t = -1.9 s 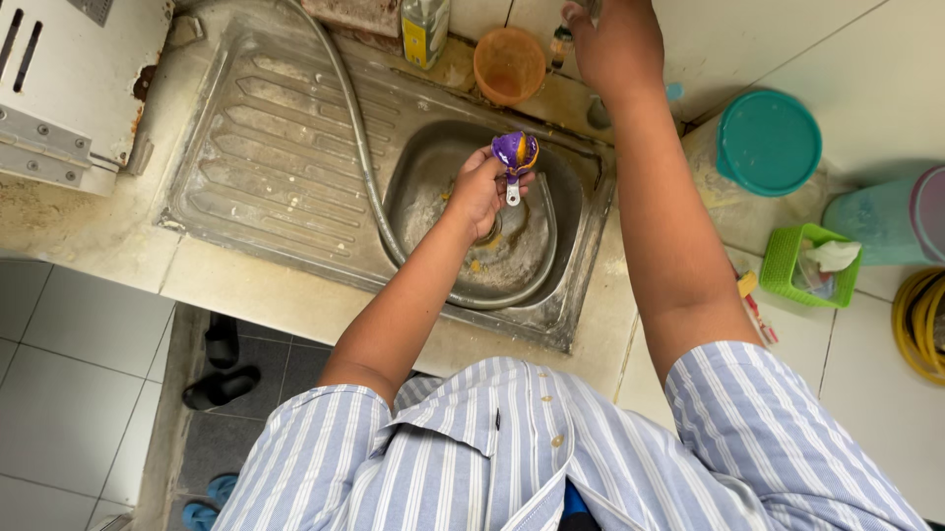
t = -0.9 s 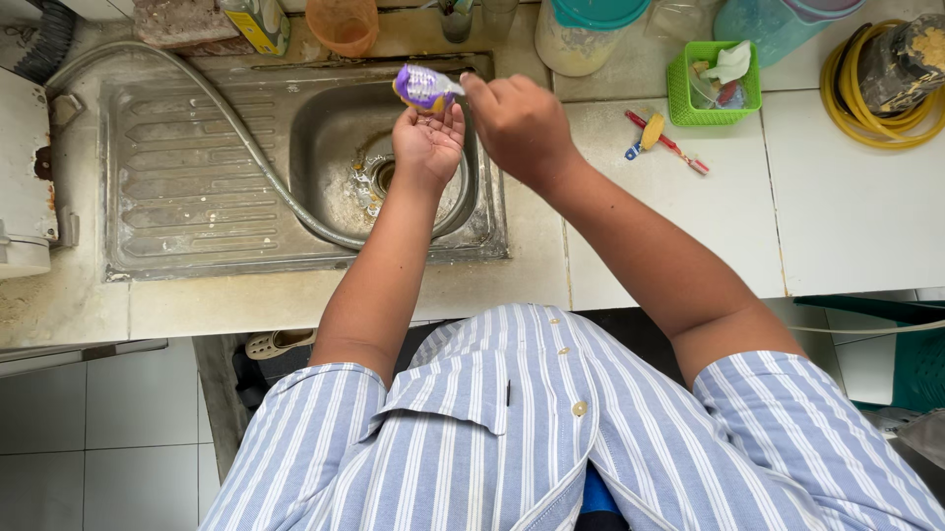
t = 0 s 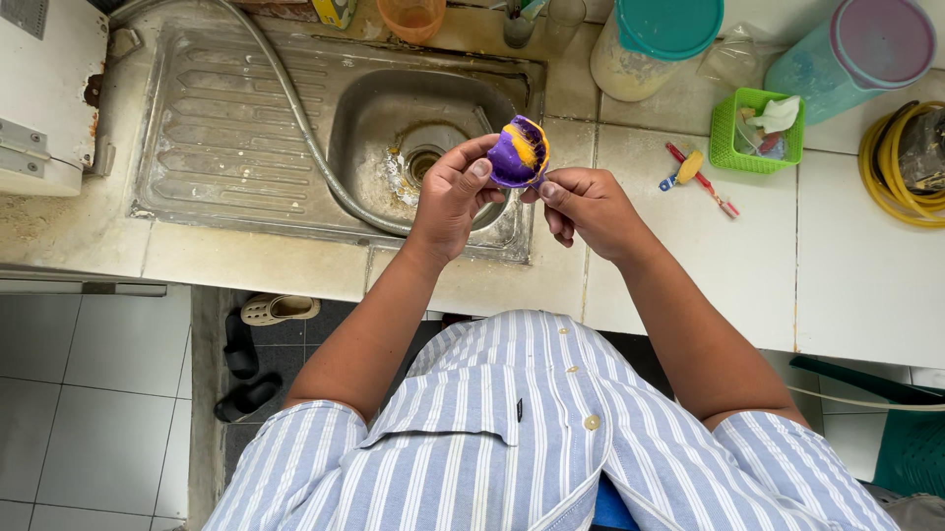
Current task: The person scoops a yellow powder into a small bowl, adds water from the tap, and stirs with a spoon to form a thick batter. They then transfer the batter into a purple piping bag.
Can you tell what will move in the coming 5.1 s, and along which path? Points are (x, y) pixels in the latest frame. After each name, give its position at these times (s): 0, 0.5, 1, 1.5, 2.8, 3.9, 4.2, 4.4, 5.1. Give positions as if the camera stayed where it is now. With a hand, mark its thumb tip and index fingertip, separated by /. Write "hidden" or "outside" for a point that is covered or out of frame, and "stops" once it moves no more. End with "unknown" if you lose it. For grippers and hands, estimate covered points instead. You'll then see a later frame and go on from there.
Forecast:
purple dental impression tray: (518, 155) (532, 165) (497, 202) (586, 233) (598, 202) (572, 208) stops
small orange bowl: (412, 15) (412, 15) (412, 15) (412, 15) (412, 15) (412, 15) (412, 1) (410, 43) (384, 150)
round teal lid: (669, 24) (669, 24) (669, 24) (669, 24) (669, 24) (669, 24) (669, 24) (669, 24) outside
left hand: (484, 163)/(497, 144) (493, 163)/(511, 148) (425, 127)/(512, 94) (427, 134)/(515, 101) (428, 226)/(445, 225) (399, 25)/(416, 47) (417, 41)/(417, 30) (403, 83)/(390, 57) (379, 181)/(377, 168)
right hand: (546, 185)/(529, 201) (571, 185)/(549, 222) (544, 221)/(535, 249) (597, 241)/(580, 262) (600, 225)/(604, 225) (640, 316)/(637, 303) (628, 215)/(628, 207) (622, 145)/(625, 137) (620, 17)/(635, 23)

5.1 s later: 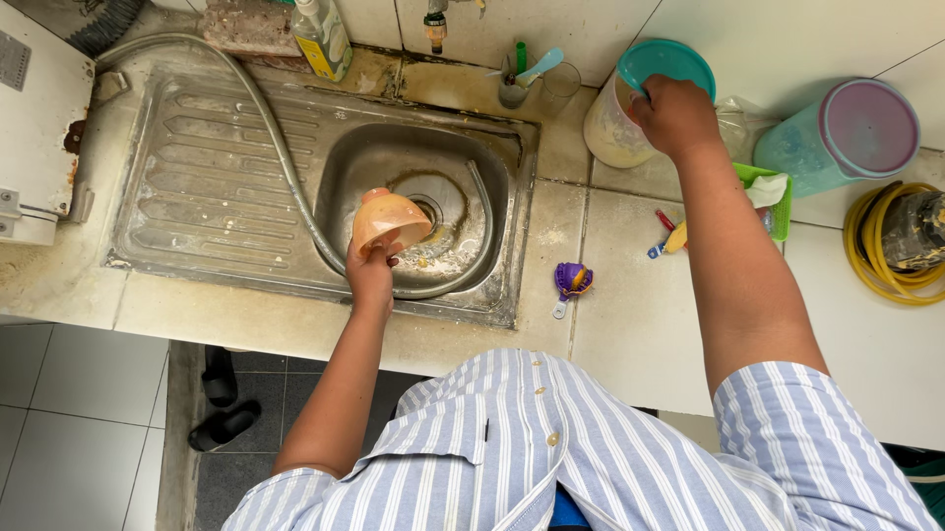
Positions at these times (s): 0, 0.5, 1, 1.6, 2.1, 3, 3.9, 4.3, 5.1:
small orange bowl: (390, 223) (396, 238) (461, 201) (644, 220) (638, 201) (416, 259) (456, 218) (517, 189) (583, 179)
round teal lid: (666, 69) (672, 84) (672, 92) (693, 83) (779, 108) (741, 143) stops
pink measuring scoop: hidden (646, 125) (646, 125) (646, 125) (646, 125) (628, 122) (626, 136) (652, 122) (667, 119)
left hand: (380, 243)/(378, 229) (385, 252)/(382, 238) (439, 219)/(447, 216) (628, 180)/(617, 187) (592, 182)/(613, 172) (395, 279)/(412, 267) (399, 219)/(438, 207) (470, 177)/(503, 185) (541, 157)/(564, 173)
right hand: (634, 99)/(648, 104) (691, 65)/(690, 77) (685, 79)/(685, 96) (683, 100)/(685, 106) (822, 104)/(800, 107) (654, 138)/(656, 131) (639, 134)/(638, 141) (678, 119)/(682, 132) (708, 132)/(705, 133)

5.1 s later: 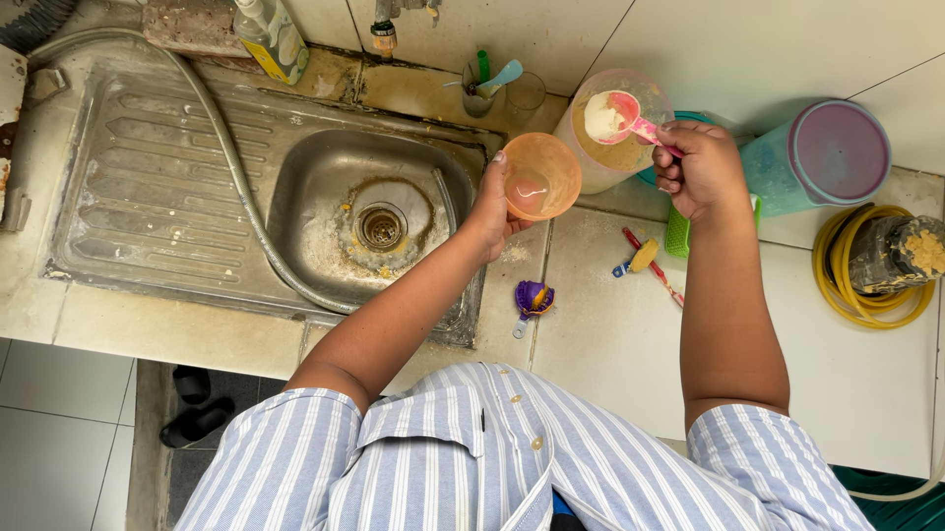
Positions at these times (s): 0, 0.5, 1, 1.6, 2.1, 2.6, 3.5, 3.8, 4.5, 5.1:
small orange bowl: (537, 177) (517, 180) (518, 176) (491, 196) (489, 200) (555, 175) (517, 194) (440, 203) (421, 105) (436, 96)
pink measuring scoop: (619, 118) (519, 168) (520, 170) (599, 132) (599, 123) (604, 128) (585, 139) (616, 94) hidden hidden
left hand: (500, 155)/(526, 171) (476, 158)/(505, 170) (472, 155)/(509, 166) (447, 179)/(482, 183) (446, 184)/(480, 191) (517, 148)/(537, 167) (469, 180)/(505, 179) (389, 201)/(413, 186) (380, 85)/(415, 100) (395, 76)/(428, 95)
right hand: (662, 132)/(659, 133) (557, 200)/(553, 187) (570, 204)/(559, 188) (603, 146)/(609, 148) (637, 120)/(635, 127) (652, 148)/(642, 150) (629, 176)/(616, 164) (640, 98)/(627, 102) outside outside

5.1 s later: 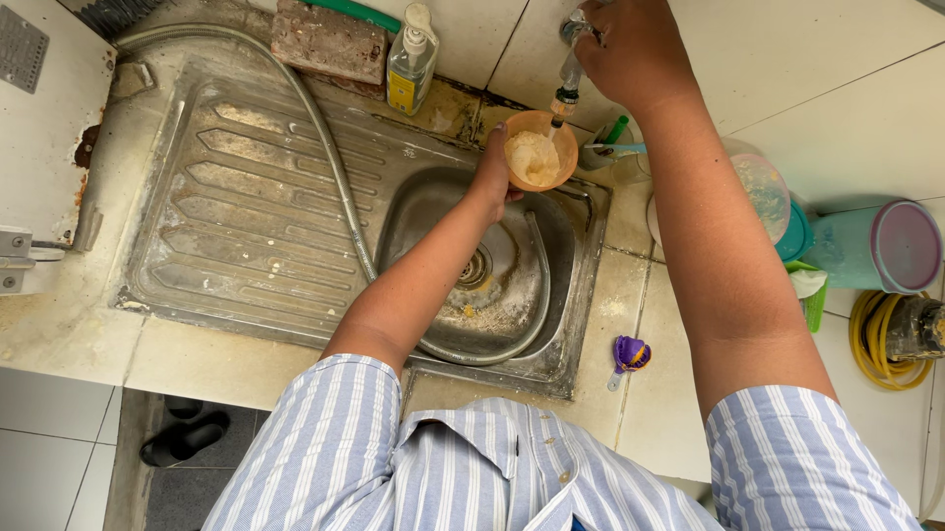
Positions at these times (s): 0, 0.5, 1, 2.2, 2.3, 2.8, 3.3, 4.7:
small orange bowl: (536, 150) (539, 150) (539, 154) (480, 267) (479, 263) (478, 260) (475, 261) (469, 264)
light blue mixing spatula: (623, 148) (623, 148) (623, 148) (511, 267) (507, 271) (494, 291) (483, 278) (472, 263)
left hand: (502, 124)/(522, 143) (503, 125)/(524, 142) (501, 128)/(524, 147) (435, 243)/(475, 236) (433, 244)/(473, 235) (434, 246)/(476, 241) (427, 231)/(478, 233) (428, 236)/(473, 240)
right hand: (586, 37)/(587, 14) (590, 37)/(595, 19) (594, 31)/(595, 32) (552, 290)/(546, 272) (536, 294)/(538, 281) (515, 297)/(504, 290) (537, 293)/(516, 276) (528, 249)/(493, 245)

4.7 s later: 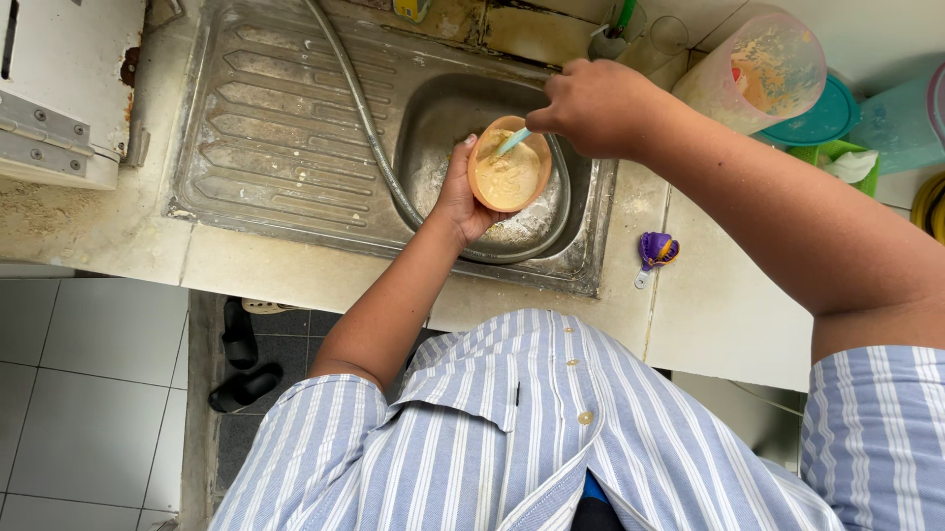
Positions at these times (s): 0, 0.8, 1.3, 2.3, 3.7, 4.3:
light blue mixing spatula: (512, 142) (532, 154) (534, 139) (530, 172) (500, 162) (523, 181)
left hand: (468, 134)/(512, 142) (472, 139)/(520, 146) (468, 135)/(512, 129) (463, 131)/(510, 126) (454, 133)/(500, 127) (446, 135)/(495, 128)
right hand: (567, 124)/(532, 125) (567, 157)/(550, 148) (596, 153)/(564, 139) (577, 182)/(553, 176) (534, 176)/(521, 164) (558, 192)/(545, 184)

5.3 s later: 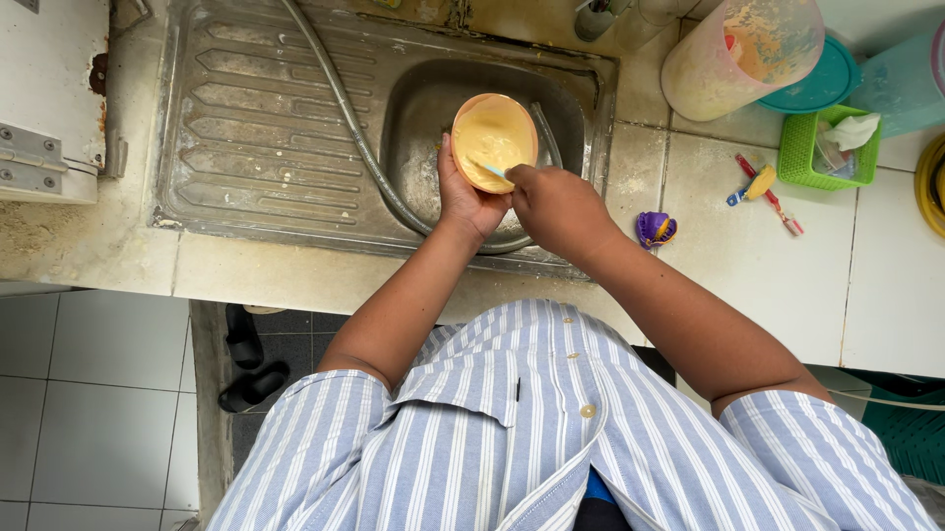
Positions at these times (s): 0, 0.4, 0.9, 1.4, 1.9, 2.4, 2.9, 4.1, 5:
small orange bowl: (495, 143) (498, 160) (506, 156) (511, 157) (496, 123) (497, 103) stops
light blue mixing spatula: (493, 171) (502, 188) (518, 196) (531, 161) (538, 140) (533, 140) (538, 138) (536, 158) (535, 156)
left hand: (446, 141)/(487, 129) (441, 154)/(492, 140) (450, 150)/(498, 135) (453, 139)/(509, 136) (449, 100)/(495, 96) (457, 79)/(493, 73) (464, 81)/(500, 77) (468, 84)/(503, 78) (471, 86)/(506, 61)
right hand: (524, 184)/(516, 173) (533, 206)/(523, 191) (532, 217)/(524, 193) (565, 180)/(553, 164) (575, 164)/(561, 142) (565, 159)/(552, 140) (567, 157)/(555, 137) (561, 169)/(548, 156) (562, 169)/(550, 155)

